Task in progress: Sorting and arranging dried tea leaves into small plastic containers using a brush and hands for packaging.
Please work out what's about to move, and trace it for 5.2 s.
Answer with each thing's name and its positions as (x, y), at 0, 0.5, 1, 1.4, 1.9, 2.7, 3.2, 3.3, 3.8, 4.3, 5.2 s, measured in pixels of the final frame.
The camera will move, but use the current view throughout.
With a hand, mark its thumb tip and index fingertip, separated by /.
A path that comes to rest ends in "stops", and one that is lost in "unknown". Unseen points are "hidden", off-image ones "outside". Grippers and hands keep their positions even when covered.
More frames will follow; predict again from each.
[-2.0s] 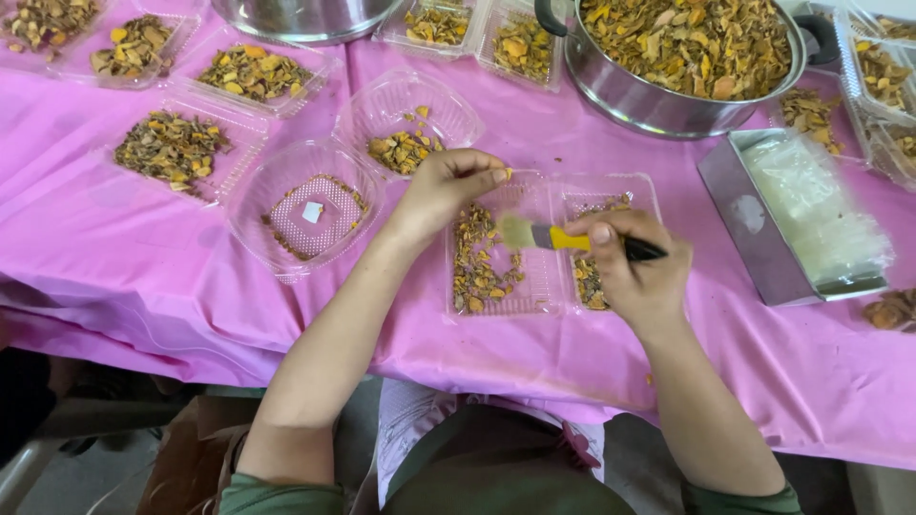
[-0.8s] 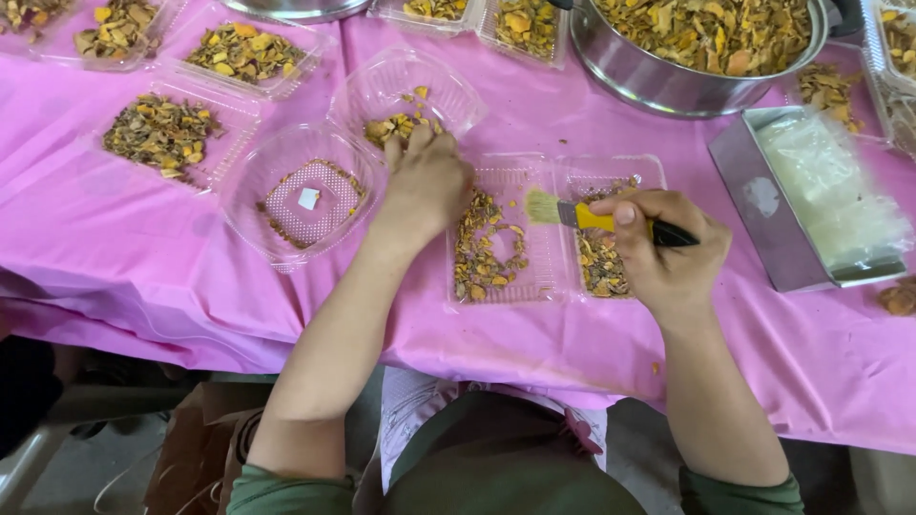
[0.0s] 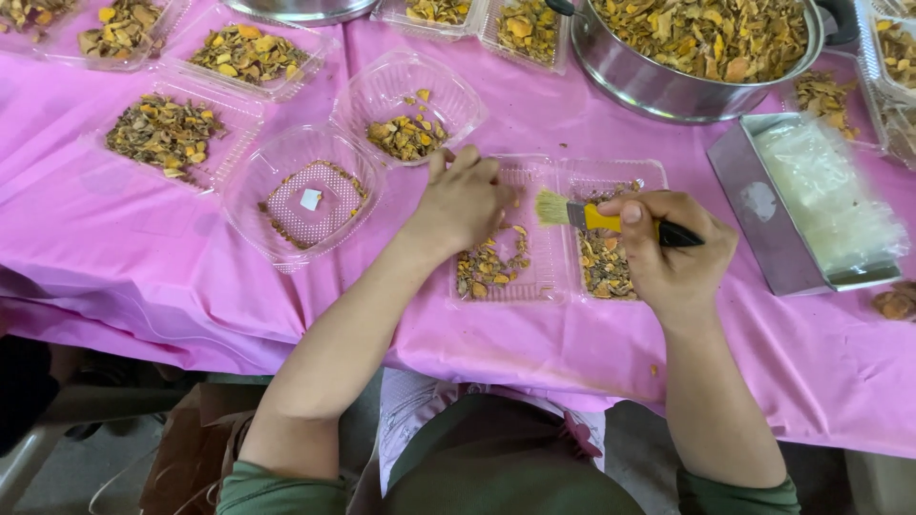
paintbrush with yellow and black handle: (610, 219) (616, 211) (605, 228) (609, 229) (609, 211) (624, 201) (588, 232) (597, 227) (622, 216) (619, 219) (633, 205)
small dried yellow leaf piece: hidden (514, 200) (513, 161) (516, 167) (514, 169) (519, 173) hidden hidden hidden hidden hidden
left hand: (502, 214)/(505, 207) (511, 214)/(509, 207) (519, 166)/(532, 162) (513, 165)/(526, 160) (515, 174)/(525, 160) (516, 177)/(527, 160) (393, 122)/(408, 101) (409, 123)/(429, 102) (488, 230)/(488, 231) (488, 286)/(495, 270) (512, 176)/(520, 157)
right hand: (627, 201)/(616, 211) (649, 201)/(633, 206) (637, 218)/(620, 224) (651, 215)/(622, 223) (647, 215)/(626, 214) (682, 215)/(657, 205) (599, 223)/(595, 224) (614, 221)/(604, 217) (642, 196)/(631, 209) (636, 204)/(627, 207) (706, 212)/(670, 208)

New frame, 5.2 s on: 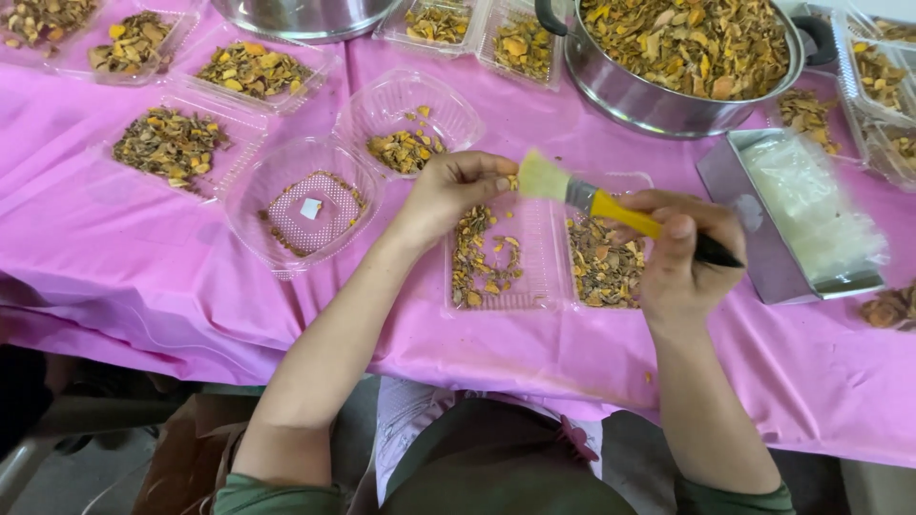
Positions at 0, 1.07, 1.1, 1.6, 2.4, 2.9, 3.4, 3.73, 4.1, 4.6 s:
paintbrush with yellow and black handle: (623, 213) (604, 237) (609, 234) (599, 224) (605, 224) (585, 233) (611, 233) (619, 234) (611, 219) (601, 202)
small dried yellow leaf piece: hidden hidden hidden hidden hidden hidden hidden hidden (501, 196) (496, 162)
left hand: (507, 186)/(515, 168) (516, 196)/(524, 183) (517, 198)/(525, 184) (514, 202)/(524, 182) (512, 182)/(519, 172) (509, 180)/(515, 171) (463, 185)/(466, 165) (469, 241)/(467, 243) (497, 196)/(489, 210) (492, 169)/(495, 127)
right hand: (690, 220)/(658, 217) (642, 216)/(619, 224) (645, 217)/(620, 228) (630, 217)/(613, 220) (639, 224)/(622, 226) (607, 217)/(595, 228) (637, 221)/(616, 223) (643, 217)/(632, 220) (642, 216)/(636, 213) (649, 225)/(630, 213)

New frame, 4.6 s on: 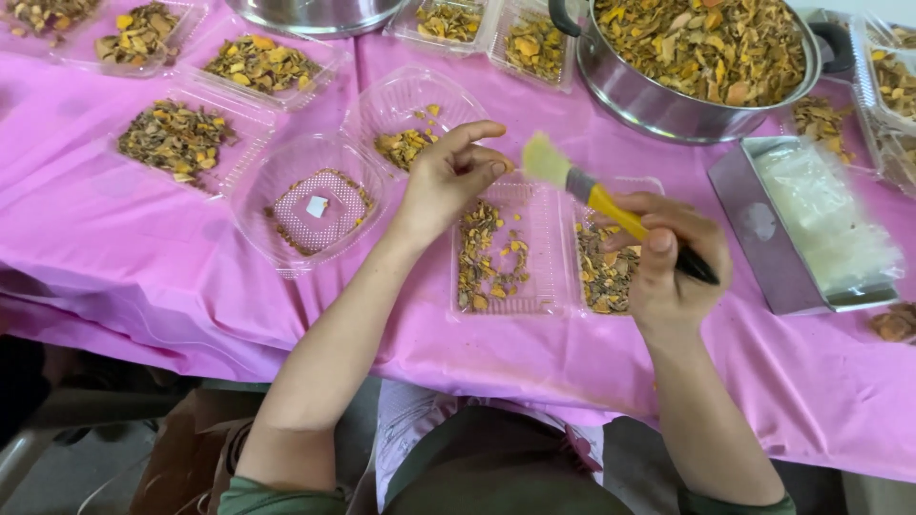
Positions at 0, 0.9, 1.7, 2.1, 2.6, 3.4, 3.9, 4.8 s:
paintbrush with yellow and black handle: (615, 210) (591, 227) (606, 225) (605, 222) (585, 242) (604, 234) (605, 234) (607, 218)
left hand: (502, 173)/(507, 131) (422, 133)/(433, 117) (496, 218)/(488, 214) (520, 174)/(527, 167) (516, 170)/(521, 161) (470, 185)/(479, 165) (493, 215)/(490, 208) (507, 198)/(512, 195)
right hand: (665, 236)/(645, 222) (610, 223)/(598, 227) (624, 223)/(617, 230) (639, 223)/(619, 224) (607, 226)/(591, 235) (620, 227)/(612, 241) (616, 226)/(612, 240) (645, 238)/(627, 233)

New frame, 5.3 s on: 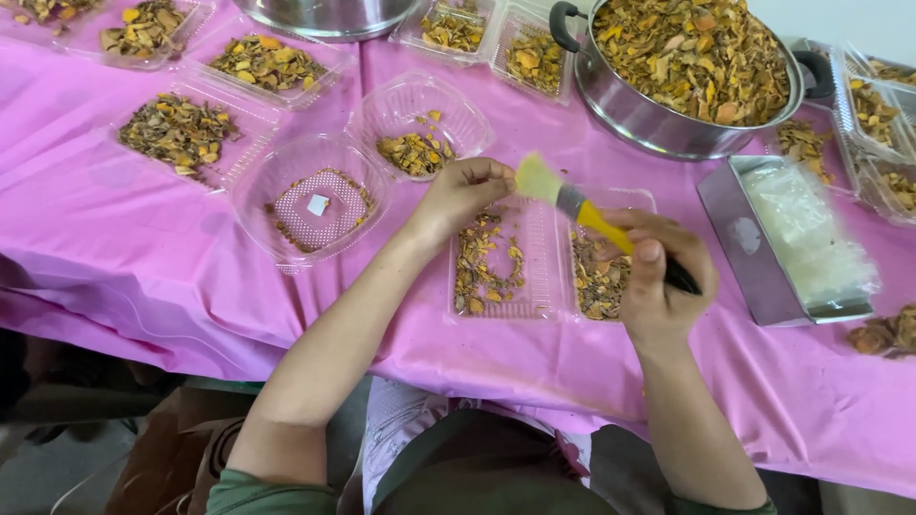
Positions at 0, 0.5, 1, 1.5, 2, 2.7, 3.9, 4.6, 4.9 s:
paintbrush with yellow and black handle: (604, 225) (574, 258) (591, 229) (594, 245) (623, 236) (628, 227) (621, 232) (631, 232) (630, 231)
small dried yellow leaf piece: hidden hidden hidden hidden (514, 237) (529, 182) hidden hidden hidden
left hand: (512, 186)/(523, 180) (508, 167)/(522, 169) (506, 187)/(521, 186) (416, 129)/(434, 108) (507, 261)/(501, 247) (524, 186)/(535, 182) (444, 108)/(437, 98) (472, 190)/(468, 198) (474, 190)/(471, 197)
right hand: (658, 244)/(633, 238) (595, 245)/(589, 252) (633, 244)/(613, 243) (623, 248)/(597, 238) (651, 220)/(636, 236) (695, 232)/(658, 233) (668, 216)/(640, 230) (682, 211)/(649, 228) (682, 214)/(649, 228)

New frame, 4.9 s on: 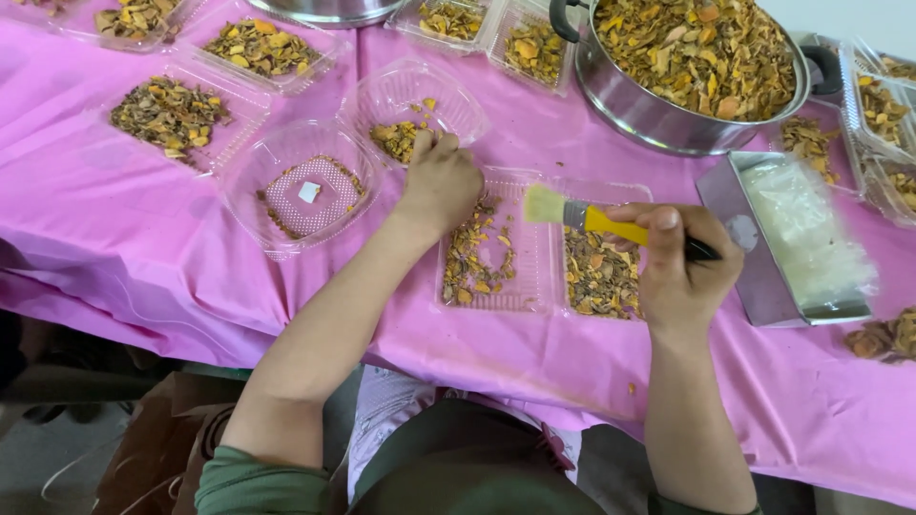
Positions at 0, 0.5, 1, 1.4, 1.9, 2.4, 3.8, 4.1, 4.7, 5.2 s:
paintbrush with yellow and black handle: (615, 223) (592, 210) (618, 213) (594, 231) (635, 226) (631, 225) (640, 201) (626, 196) (607, 224) (625, 219)
small dried yellow leaf piece: hidden (504, 159) (512, 163) (511, 167) (517, 177) (518, 182) hidden hidden hidden hidden
small dried yellow leaf piece: hidden hidden hidden hidden hidden hidden (499, 184) (512, 162) hidden hidden
left hand: (465, 181)/(462, 189) (512, 161)/(525, 162) (505, 162)/(517, 165) (506, 165)/(519, 180) (507, 168)/(510, 184) (523, 187)/(532, 194) (498, 185)/(492, 185) (503, 159)/(518, 159) (418, 120)/(398, 137) (467, 226)/(464, 234)
right hand: (667, 206)/(635, 221) (632, 229)/(611, 235) (691, 250)/(650, 238) (662, 231)/(624, 240) (735, 214)/(684, 223) (722, 213)/(677, 223) (702, 203)/(677, 210) (697, 206)/(656, 211) (652, 200)/(628, 215) (678, 196)/(651, 219)

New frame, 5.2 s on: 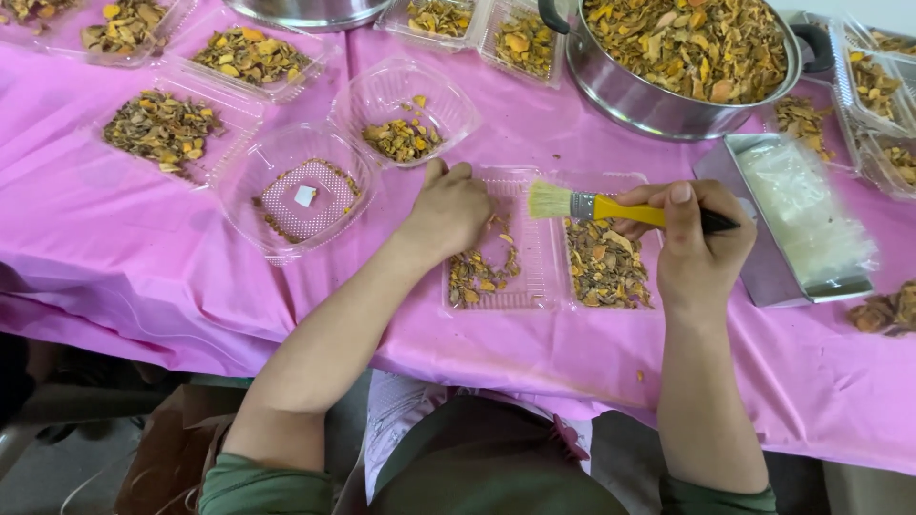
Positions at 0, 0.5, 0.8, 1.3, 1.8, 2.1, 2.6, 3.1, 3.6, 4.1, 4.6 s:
paintbrush with yellow and black handle: (627, 209) (632, 209) (628, 210) (602, 196) (591, 209) (593, 198) (599, 218) (610, 216) (585, 223) (588, 230) (601, 215)
left hand: (467, 223)/(465, 232) (471, 200)/(465, 217) (444, 226)/(458, 229) (494, 154)/(506, 157) (497, 154)/(505, 154) (500, 161)/(511, 162) (381, 131)/(397, 143) (454, 201)/(450, 202) (494, 185)/(496, 182) (497, 189)/(501, 185) (422, 109)/(411, 123)
right hand: (679, 183)/(653, 207) (683, 182)/(652, 204) (672, 185)/(645, 199) (660, 199)/(628, 204) (656, 210)/(621, 218) (668, 210)/(629, 210) (642, 199)/(621, 215) (657, 195)/(629, 215) (625, 207)/(602, 222) (624, 212)/(592, 225) (629, 207)/(603, 201)

